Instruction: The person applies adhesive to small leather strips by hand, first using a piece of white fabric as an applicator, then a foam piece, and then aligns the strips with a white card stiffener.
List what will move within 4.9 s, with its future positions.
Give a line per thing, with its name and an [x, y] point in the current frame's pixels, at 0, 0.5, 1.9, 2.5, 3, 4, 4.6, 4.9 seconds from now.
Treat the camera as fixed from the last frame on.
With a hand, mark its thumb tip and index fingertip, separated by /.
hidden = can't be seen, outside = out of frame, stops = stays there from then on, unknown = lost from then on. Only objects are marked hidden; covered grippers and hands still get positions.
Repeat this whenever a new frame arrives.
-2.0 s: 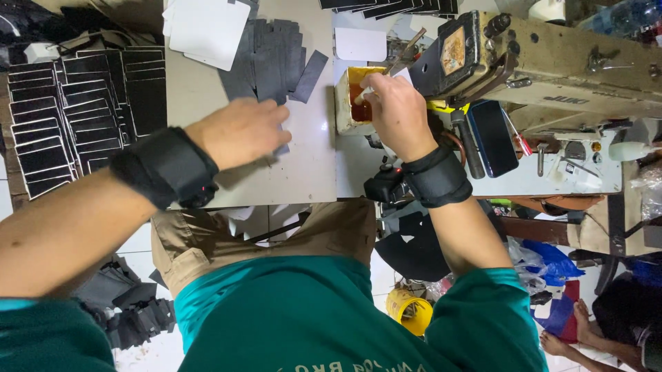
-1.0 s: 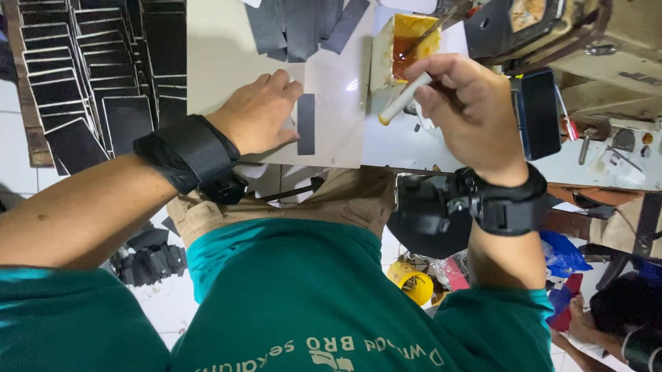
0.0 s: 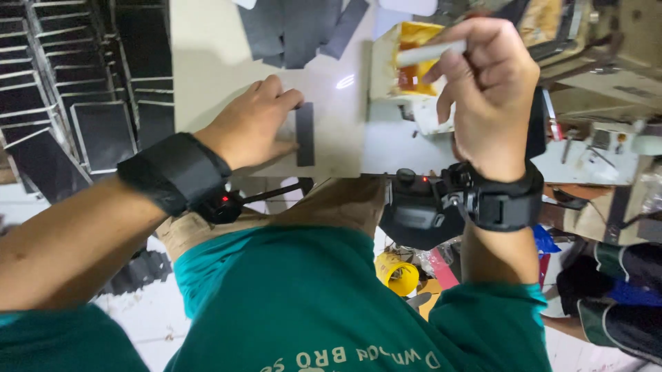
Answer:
white glue applicator stick: [430, 52] [436, 66] [383, 106] [321, 99] [321, 113] [317, 111] [319, 137] [334, 153]
left hand: [292, 149]/[299, 102] [289, 145]/[294, 99] [291, 144]/[293, 99] [294, 144]/[297, 99] [294, 144]/[297, 99] [292, 144]/[296, 96] [291, 125]/[293, 100] [290, 124]/[292, 95]
right hand: [445, 57]/[440, 41] [455, 69]/[452, 62] [404, 104]/[400, 92] [326, 95]/[321, 84] [326, 109]/[320, 99] [321, 109]/[316, 99] [327, 139]/[319, 128] [341, 152]/[334, 141]

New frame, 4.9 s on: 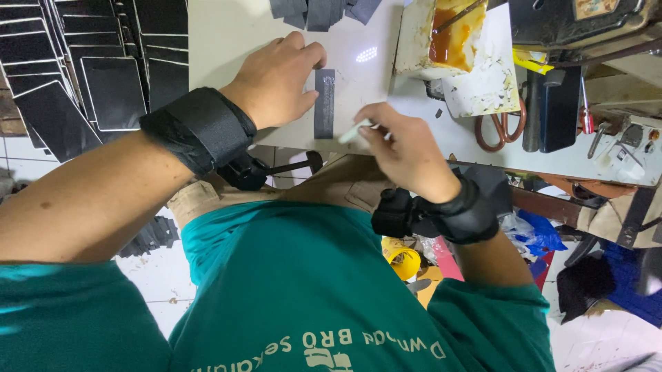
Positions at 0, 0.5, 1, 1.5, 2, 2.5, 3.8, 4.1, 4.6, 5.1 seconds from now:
white glue applicator stick: [355, 130] [405, 115] [387, 104] [376, 106] stops
dark grey leather strip: [325, 104] [322, 106] [300, 113] [293, 108] [285, 114] stops
white card with black backing: [57, 121] [57, 121] [57, 121] [57, 121] [57, 121] [57, 121] [67, 132] [39, 126] [299, 125] [288, 154]
left hand: [311, 94]/[317, 62] [311, 94]/[314, 69] [301, 89]/[304, 64] [300, 83]/[319, 67] [122, 100]/[116, 74] [112, 120]/[71, 104] [70, 125]/[45, 124] [54, 111]/[37, 113] [319, 121]/[295, 108] [274, 168]/[269, 174]
right hand: [365, 130]/[360, 117] [401, 131]/[403, 117] [371, 129]/[364, 106] [398, 131]/[385, 113] [358, 128]/[341, 122] [328, 120]/[310, 118] [322, 119]/[310, 114] [314, 124]/[306, 107] [327, 130]/[325, 103] [322, 169]/[311, 155]

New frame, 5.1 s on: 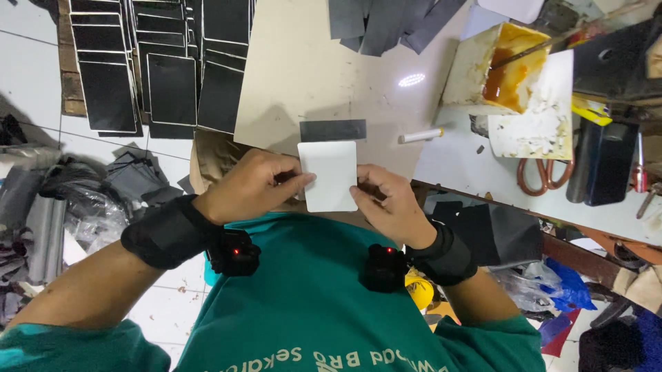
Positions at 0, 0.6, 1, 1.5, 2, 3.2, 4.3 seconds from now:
left hand: [310, 185]/[303, 188] [317, 171]/[295, 189] [318, 171]/[293, 189] [317, 170]/[291, 189] [317, 167]/[293, 187] [318, 168]/[295, 184] [306, 185]/[311, 149]
right hand: [353, 190]/[345, 175] [348, 179]/[352, 154] [349, 179]/[349, 152] [347, 179]/[347, 150] [347, 179]/[344, 148] stops

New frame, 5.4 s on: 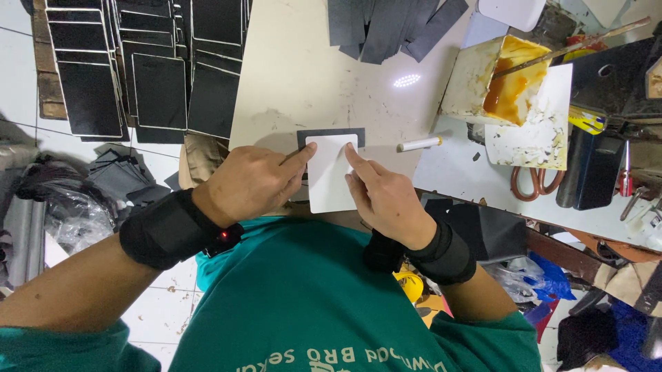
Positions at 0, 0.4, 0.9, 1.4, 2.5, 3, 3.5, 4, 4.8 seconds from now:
dark grey leather strip: [331, 135] [331, 135] [331, 135] [331, 135] outside outside outside outside outside
white card with black backing: [333, 174] [330, 172] [333, 171] [332, 167] [324, 40] outside outside outside outside
left hand: [302, 176]/[311, 147] [292, 170]/[304, 143] [307, 176]/[314, 143] [309, 171]/[316, 138] [271, 52]/[258, 35] outside outside outside outside
right hand: [350, 181]/[348, 144] [355, 171]/[360, 139] [337, 178]/[337, 139] [342, 177]/[343, 136] [372, 146]/[382, 149] [371, 144]/[373, 151] [358, 137]/[369, 138] stops

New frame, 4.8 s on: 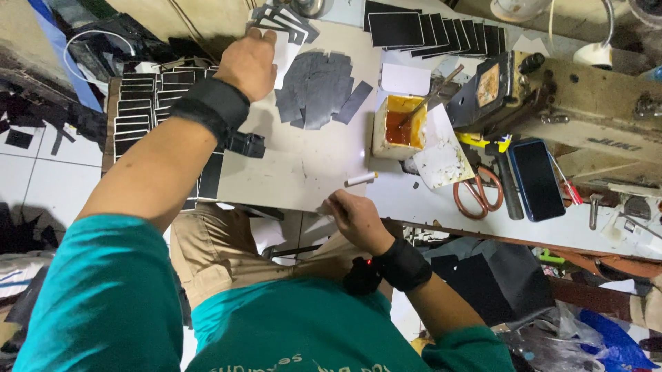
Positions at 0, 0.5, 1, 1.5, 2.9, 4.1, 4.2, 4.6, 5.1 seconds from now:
white glue applicator stick: [361, 179] [361, 179] [384, 161] [409, 141] [417, 128] [442, 136] [440, 146] [369, 172] [331, 167]
dark grey leather strip: hidden hidden [291, 112] [295, 114] [309, 180] [311, 193] stops
left hand: [272, 70]/[267, 37] [277, 128]/[275, 121] [284, 129]/[283, 132] [281, 129]/[280, 130] [297, 196]/[300, 160] [302, 205]/[303, 163] [305, 206]/[305, 164] [307, 212]/[307, 167] [308, 216]/[309, 170]
right hand: [327, 205]/[332, 204] [360, 196]/[363, 183] [362, 196]/[350, 181] [408, 145]/[414, 135] [421, 120]/[424, 113] [451, 136]/[459, 130] [451, 142]/[458, 135] [381, 167]/[378, 153] [337, 165]/[336, 157]

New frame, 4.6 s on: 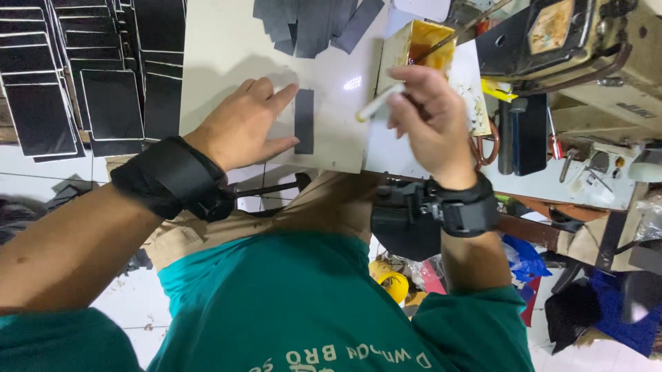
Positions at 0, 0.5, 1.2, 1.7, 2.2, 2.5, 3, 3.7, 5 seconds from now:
white glue applicator stick: [380, 101] [326, 89] [321, 94] [316, 139] [314, 94] [314, 105] [325, 100] [316, 125] [372, 125]
right hand: [394, 96]/[392, 77] [333, 87]/[331, 75] [326, 91]/[324, 81] [324, 136]/[318, 122] [323, 95]/[320, 80] [320, 105]/[317, 92] [332, 104]/[331, 90] [325, 129]/[319, 116] [378, 131]/[385, 123]

